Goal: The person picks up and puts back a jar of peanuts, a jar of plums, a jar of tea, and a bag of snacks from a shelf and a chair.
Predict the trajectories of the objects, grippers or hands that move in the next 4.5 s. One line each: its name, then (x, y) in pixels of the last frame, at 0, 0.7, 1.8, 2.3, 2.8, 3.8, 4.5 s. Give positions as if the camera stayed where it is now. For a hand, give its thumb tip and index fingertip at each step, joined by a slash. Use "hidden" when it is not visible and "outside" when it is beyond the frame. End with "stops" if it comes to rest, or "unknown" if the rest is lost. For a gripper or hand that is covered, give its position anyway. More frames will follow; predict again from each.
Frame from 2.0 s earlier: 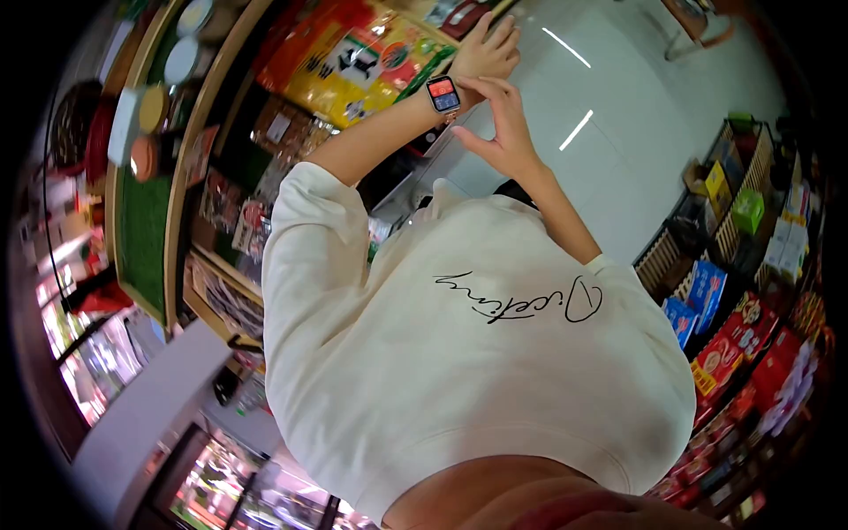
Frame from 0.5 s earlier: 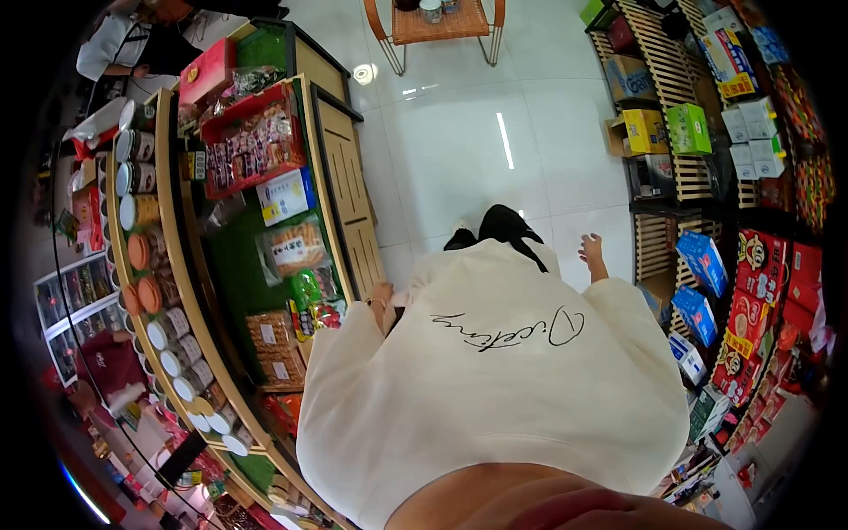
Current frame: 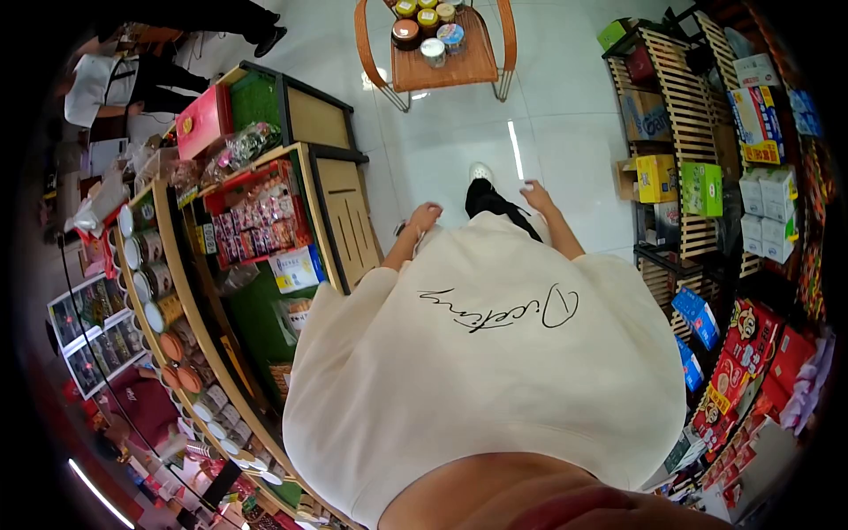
cream jar with paper-wrapped lid: (445, 13) (445, 13) (445, 13) (443, 13) outside outside (446, 60)
left hand: (440, 211)/(439, 210) (404, 95)/(395, 90) (424, 25)/(421, 16) (435, 18)/(435, 15) (437, 15)/(431, 3) outside (491, 46)/(434, 58)
right hand: (520, 193)/(526, 185) (468, 89)/(471, 90) (443, 12)/outside (442, 16)/(439, 4) (441, 2)/outside outside (488, 61)/(433, 68)

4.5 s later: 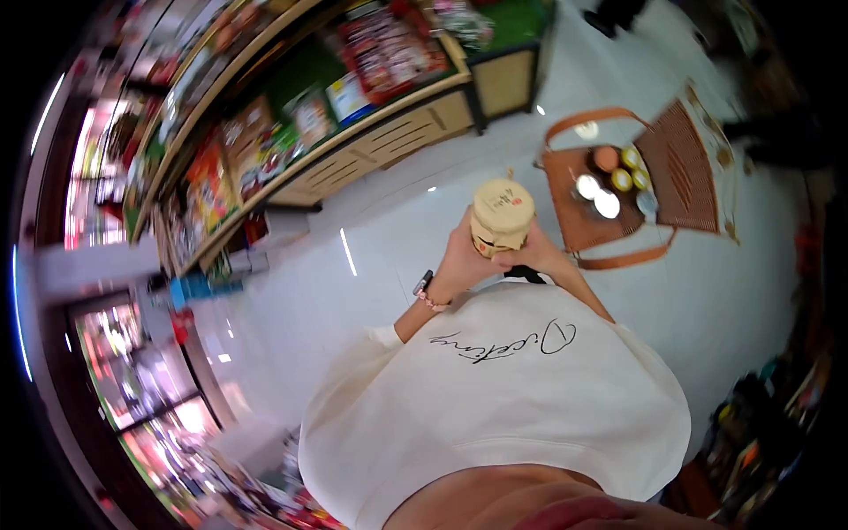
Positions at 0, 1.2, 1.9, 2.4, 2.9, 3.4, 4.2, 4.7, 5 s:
cream jar with paper-wrapped lid: (501, 219) (178, 316) (144, 259) (128, 231) (108, 198) (121, 166) (112, 178) (115, 182) (111, 191)
left hand: (512, 261)/(497, 208) (208, 310)/(202, 305) (171, 252)/(168, 253) (155, 228)/(151, 223) (138, 197)/(133, 192) (139, 151)/(133, 148) (140, 154)/(136, 152) stops
right hand: (494, 259)/(490, 207) (199, 315)/(203, 304) (167, 261)/(166, 249) (146, 234)/(149, 221) (133, 176)/(130, 163) (154, 147)/(149, 135) (153, 150)/(150, 144) (100, 184)/(95, 182) (95, 221)/(90, 220)

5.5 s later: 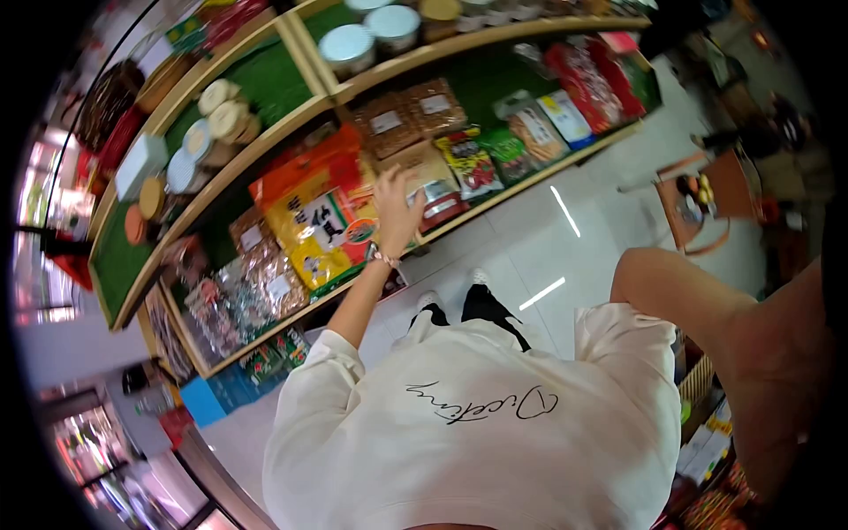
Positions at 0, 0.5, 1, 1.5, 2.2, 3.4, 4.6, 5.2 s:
clear can with red label and silver lid: hidden (708, 209) (708, 209) (708, 209) (708, 209) (712, 218) (745, 206) (739, 277)
left hand: (421, 190)/(414, 173) (629, 280)/(632, 272) (575, 267)/(566, 270) (639, 225)/(633, 225) (683, 221)/(678, 223) (715, 218)/(718, 209) (752, 199)/(744, 190) (752, 277)/(746, 269)
right hand: (736, 430)/(761, 440) (767, 458)/(780, 451) (642, 352)/(636, 352) (660, 328)/(654, 328) (713, 261)/(709, 260) (705, 221)/(708, 224) (748, 221)/(745, 201) (740, 290)/(733, 267)

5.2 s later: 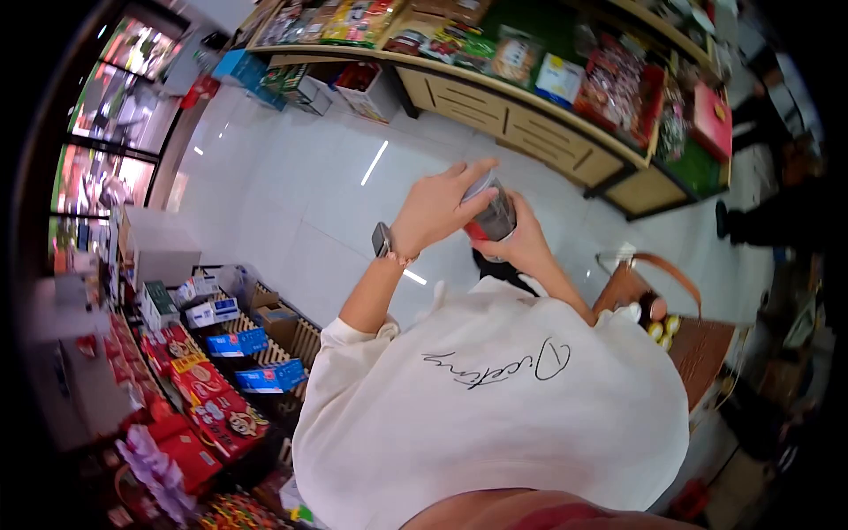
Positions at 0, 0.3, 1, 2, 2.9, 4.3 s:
clear can with red label and silver lid: (488, 209) (419, 128) (299, 67) (255, 36) outside outside
left hand: (488, 195)/(487, 169) (413, 108)/(415, 89) (293, 61)/(292, 42) (244, 32)/(249, 31) outside outside
right hand: (477, 243)/(497, 193) (418, 166)/(425, 124) (309, 84)/(308, 62) (252, 46)/(265, 36) outside (380, 96)/(379, 103)

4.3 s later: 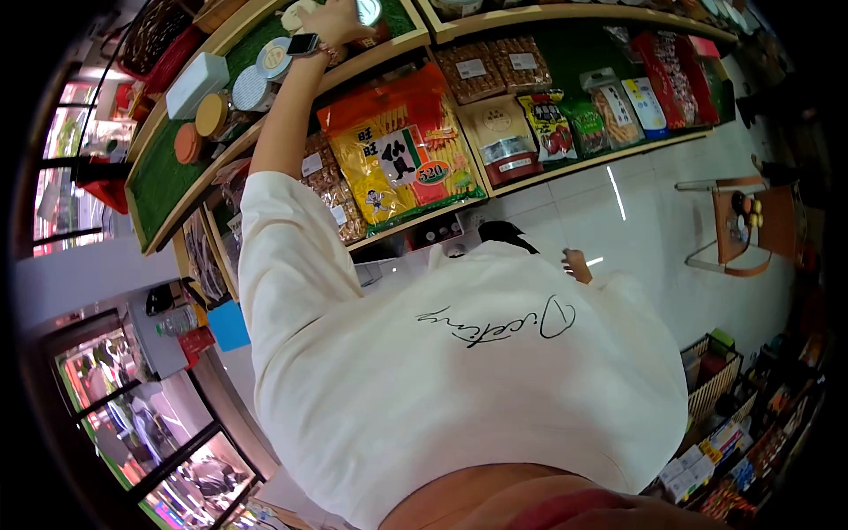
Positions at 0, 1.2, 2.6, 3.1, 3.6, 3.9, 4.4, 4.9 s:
clear can with red label and silver lid: (366, 17) (384, 14) hidden hidden hidden hidden hidden hidden
left hand: (373, 34)/(348, 3) (586, 207)/(581, 203) (695, 173)/(690, 170) (743, 204)/(739, 202) (742, 199)/(736, 197) (748, 209)/(745, 204) (743, 227)/(742, 218) (748, 224)/(746, 216)
right hand: (564, 250)/(562, 254) (625, 324)/(620, 325) (727, 342)/(720, 361) (788, 409)/(782, 429) (756, 285)/(751, 288) (753, 240)/(749, 242) (743, 235)/(749, 230) (752, 238)/(756, 248)

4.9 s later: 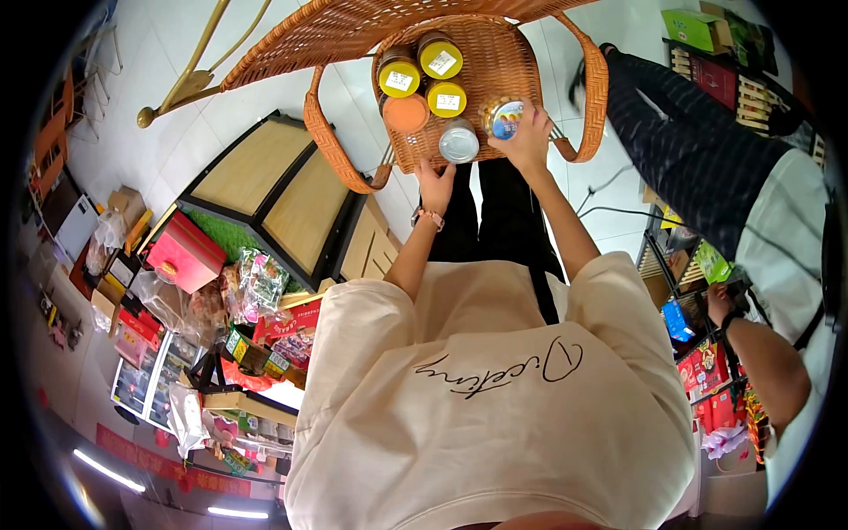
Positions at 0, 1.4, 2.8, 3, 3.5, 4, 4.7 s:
peanut jar with blue lid: (505, 119) (586, 381) (470, 427) (476, 426) (483, 429) (468, 444) (465, 447)
left hand: (455, 165)/(435, 152) (575, 452)/(585, 403) (473, 457)/(462, 440) (480, 454)/(469, 437) (491, 451)/(472, 442) (479, 456)/(463, 451) (473, 456)/(465, 451)
right hand: (494, 139)/(525, 100) (579, 449)/(638, 420) (555, 441)/(575, 425) (537, 451)/(548, 439) (494, 449)/(488, 438) (471, 462)/(455, 456) (470, 461)/(451, 459)

